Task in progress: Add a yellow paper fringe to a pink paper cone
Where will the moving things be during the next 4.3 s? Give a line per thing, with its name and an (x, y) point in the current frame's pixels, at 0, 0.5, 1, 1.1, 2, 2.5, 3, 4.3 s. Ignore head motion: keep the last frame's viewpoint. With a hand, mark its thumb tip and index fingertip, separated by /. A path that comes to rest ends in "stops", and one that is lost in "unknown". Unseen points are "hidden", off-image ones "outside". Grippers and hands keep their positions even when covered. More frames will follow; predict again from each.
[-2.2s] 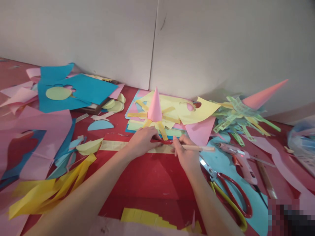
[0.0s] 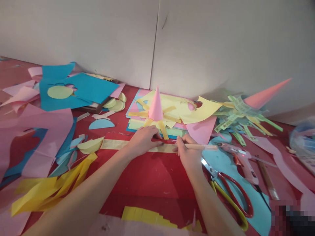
peach-colored pen: (195, 147) (195, 147) (197, 146) (197, 147) (197, 146) (196, 147) (201, 150) (194, 147)

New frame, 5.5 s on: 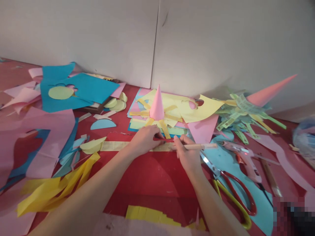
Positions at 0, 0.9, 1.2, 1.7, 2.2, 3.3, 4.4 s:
right hand: (175, 137)/(182, 151) (174, 138)/(180, 152) (175, 138)/(181, 151) (174, 139)/(181, 151) (176, 138)/(182, 151) (177, 138)/(183, 150) (184, 132)/(177, 142)

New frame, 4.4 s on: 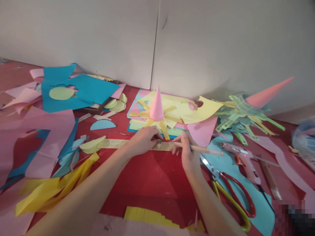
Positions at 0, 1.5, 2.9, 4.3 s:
right hand: (183, 133)/(176, 143) (173, 139)/(179, 152) (176, 138)/(181, 152) (177, 140)/(183, 150)

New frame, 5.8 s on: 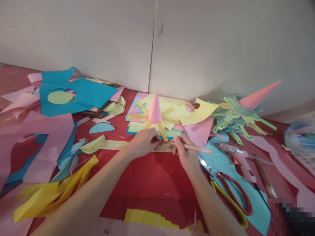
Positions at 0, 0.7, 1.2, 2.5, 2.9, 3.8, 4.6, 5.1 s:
right hand: (175, 137)/(174, 145) (173, 140)/(179, 150) (174, 140)/(179, 150) (175, 138)/(179, 149) (176, 138)/(180, 150) (178, 136)/(177, 140) (177, 137)/(181, 150) (177, 138)/(181, 149)

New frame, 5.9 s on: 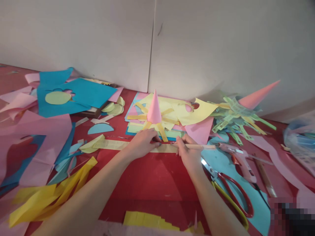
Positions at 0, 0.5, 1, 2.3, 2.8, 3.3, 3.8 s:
peach-colored pen: (194, 146) (195, 147) (196, 146) (197, 146) (196, 145) (197, 146) (200, 150)

